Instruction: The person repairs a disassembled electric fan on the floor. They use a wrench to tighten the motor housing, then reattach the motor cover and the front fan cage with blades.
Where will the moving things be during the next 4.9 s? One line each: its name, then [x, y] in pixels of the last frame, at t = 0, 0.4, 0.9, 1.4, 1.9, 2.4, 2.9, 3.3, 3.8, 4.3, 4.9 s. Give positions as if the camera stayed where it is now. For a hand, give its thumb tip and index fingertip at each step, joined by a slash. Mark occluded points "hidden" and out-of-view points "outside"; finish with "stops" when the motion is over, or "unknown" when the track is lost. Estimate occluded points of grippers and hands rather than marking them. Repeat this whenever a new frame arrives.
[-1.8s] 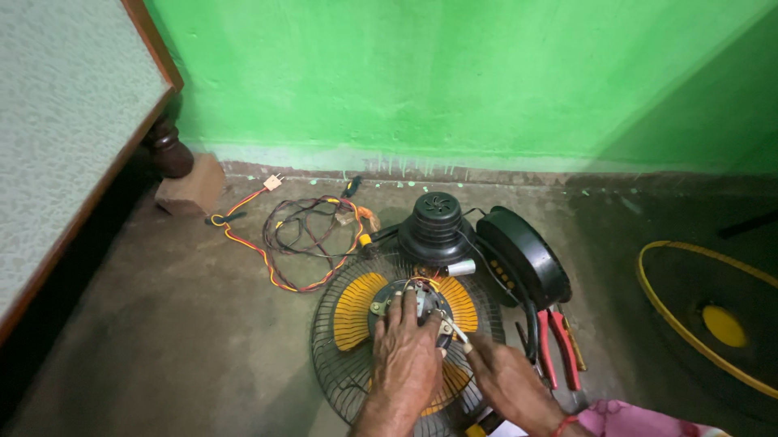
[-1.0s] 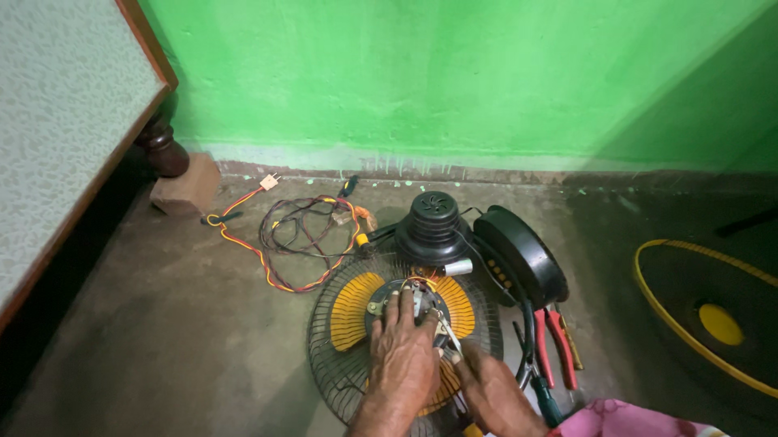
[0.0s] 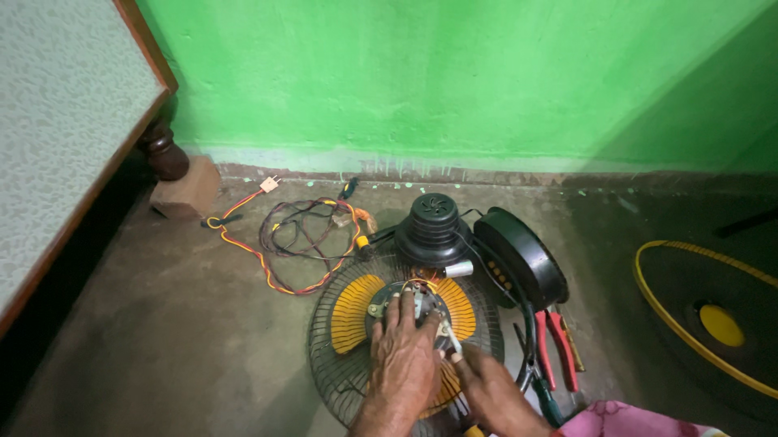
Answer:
silver ring wrench: [456, 344] [463, 335] [458, 340] [470, 306] [461, 290] [446, 284] [443, 289] [442, 291] [411, 299] [432, 328] [436, 330]
left hand: [440, 355]/[435, 309] [441, 351]/[432, 313] [438, 353]/[432, 308] [436, 340]/[419, 287] [433, 337]/[410, 290] [432, 340]/[411, 289] [435, 343]/[410, 289] [433, 341]/[411, 288] [427, 298]/[436, 317] [416, 337]/[417, 315] [410, 340]/[414, 299]
right hand: [458, 357]/[457, 351] [471, 346]/[466, 344] [460, 352]/[462, 343] [481, 327]/[472, 302] [472, 304]/[462, 285] [462, 292]/[446, 275] [461, 298]/[446, 278] [456, 307]/[444, 284] [433, 332]/[427, 322] [435, 283]/[430, 275] [422, 285]/[415, 280]

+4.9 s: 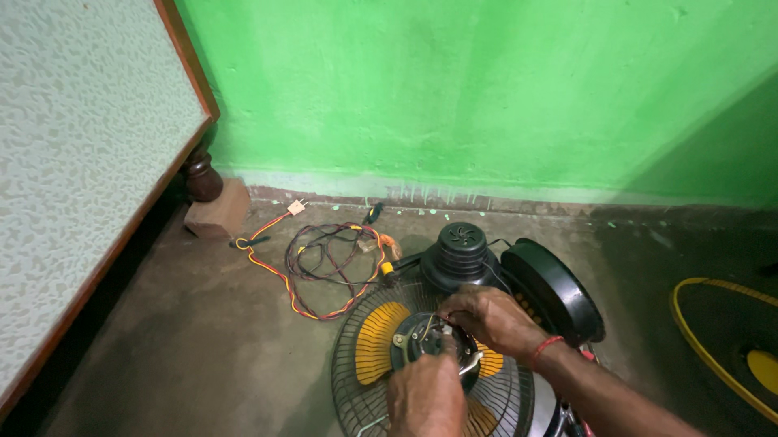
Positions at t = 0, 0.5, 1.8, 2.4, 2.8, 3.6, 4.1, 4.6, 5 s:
left hand: [439, 377]/[442, 334] [443, 375]/[441, 332] [445, 382]/[444, 362] [445, 378]/[445, 365] [446, 379]/[446, 366] [447, 376]/[447, 370] [445, 378]/[443, 362] [445, 383]/[447, 375] [446, 383]/[447, 376]
right hand: [451, 320]/[443, 314] [445, 320]/[445, 313] [444, 312]/[454, 306] [441, 310]/[453, 307] [440, 308]/[452, 307] [440, 311]/[454, 307] [439, 309]/[452, 304] [443, 310]/[452, 305] [440, 305]/[451, 303]

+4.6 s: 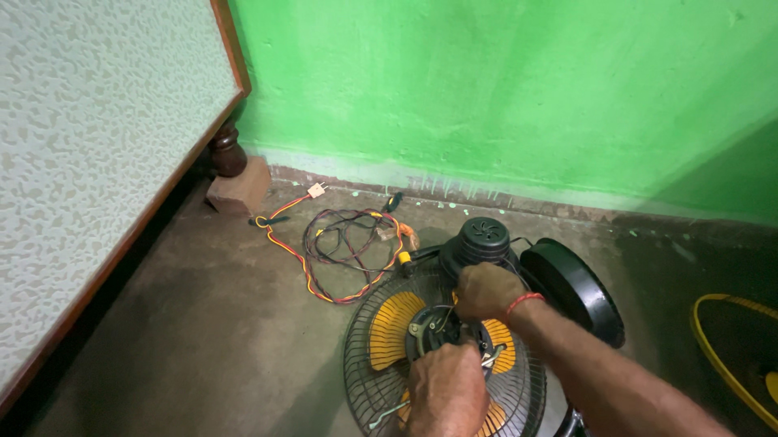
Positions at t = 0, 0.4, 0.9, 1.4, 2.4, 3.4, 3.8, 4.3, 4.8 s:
silver ring wrench: [489, 361] [487, 359] [489, 360] [490, 361] [490, 361] [498, 342] [524, 309] [507, 312] [502, 306]
left hand: [466, 373]/[467, 365] [466, 373]/[467, 366] [467, 373]/[468, 370] [470, 375]/[468, 367] [473, 374]/[469, 364] [494, 308]/[485, 321] [492, 368]/[477, 329] [482, 391]/[470, 337] [487, 376]/[473, 332]
right hand: [463, 302]/[472, 298] [460, 296]/[470, 296] [465, 301]/[472, 294] [466, 306]/[473, 305] [469, 309]/[470, 304] [504, 354]/[495, 337] [539, 324]/[520, 296] [524, 323]/[503, 300] [516, 313]/[491, 297]

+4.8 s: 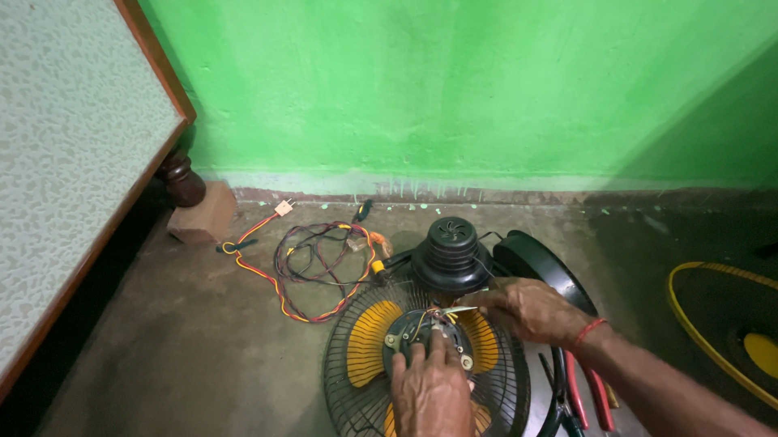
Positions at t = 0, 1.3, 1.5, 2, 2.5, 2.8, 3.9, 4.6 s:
silver ring wrench: [470, 308] [466, 319] [464, 313] [461, 307] [458, 330] [463, 318] [459, 331] [463, 312]
right hand: [484, 314]/[460, 300] [482, 326]/[462, 304] [487, 320]/[457, 299] [484, 310]/[453, 293] [486, 363]/[461, 320] [490, 332]/[469, 303] [485, 361]/[461, 321] [486, 321]/[461, 300]

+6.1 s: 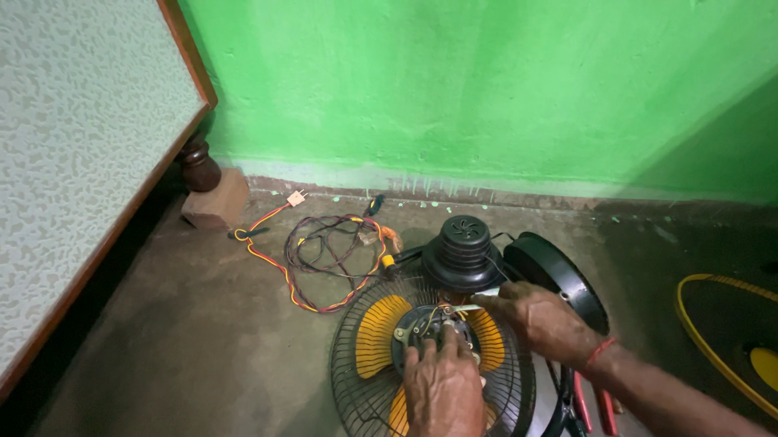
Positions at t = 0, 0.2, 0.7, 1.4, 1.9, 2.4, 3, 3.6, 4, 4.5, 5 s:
silver ring wrench: [475, 307] [473, 303] [473, 321] [474, 321] [473, 317] [472, 330] [496, 310] [590, 403] [620, 392] [606, 397] [610, 398]
left hand: [473, 385]/[452, 338] [465, 389]/[451, 341] [466, 379]/[456, 341] [461, 379]/[458, 347] [470, 386]/[458, 348] [464, 383]/[457, 347] [484, 375]/[462, 333] [527, 415]/[521, 366] outside/[528, 390] outside/[521, 393] outside/[511, 401]
right hand: [498, 316]/[474, 293] [502, 313]/[468, 287] [508, 347]/[476, 308] [496, 337]/[481, 311] [492, 330]/[473, 304] [490, 354]/[477, 323] [513, 330]/[501, 305] [593, 389]/[586, 389] [625, 378]/[618, 380] [612, 386]/[608, 375] [608, 384]/[606, 378]

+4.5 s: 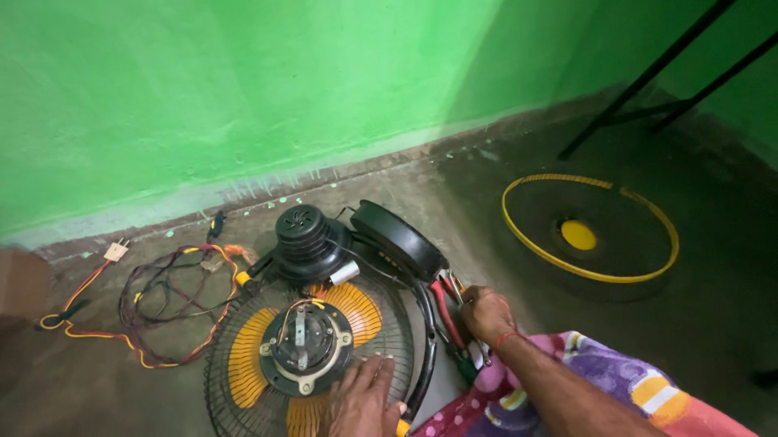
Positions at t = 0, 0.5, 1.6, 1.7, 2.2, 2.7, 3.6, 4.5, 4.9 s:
silver ring wrench: [466, 318] [466, 318] [448, 303] stops
fan with wire cage, motor and yellow blades: [305, 350] [305, 350] [305, 350] [305, 350] [307, 345] [304, 353] [289, 352] stops
white cylindrical capacitor: [344, 273] [344, 273] [344, 273] [344, 273] [344, 273] [344, 273] [338, 274] [348, 300] [346, 313]
left hand: [398, 411]/[388, 356] [401, 423]/[381, 368] [376, 378]/[367, 351] [351, 369]/[345, 349] [231, 380]/[191, 389] [250, 372]/[209, 369] [304, 350]/[269, 318] [295, 349]/[278, 329] [296, 349]/[280, 332]
right hand: [467, 307]/[463, 298] [461, 308]/[460, 303] [431, 325]/[429, 339] [431, 325]/[428, 342] [425, 338]/[425, 340] [426, 328]/[428, 331] [344, 286]/[337, 265] [344, 311]/[354, 302] [346, 321]/[347, 328]

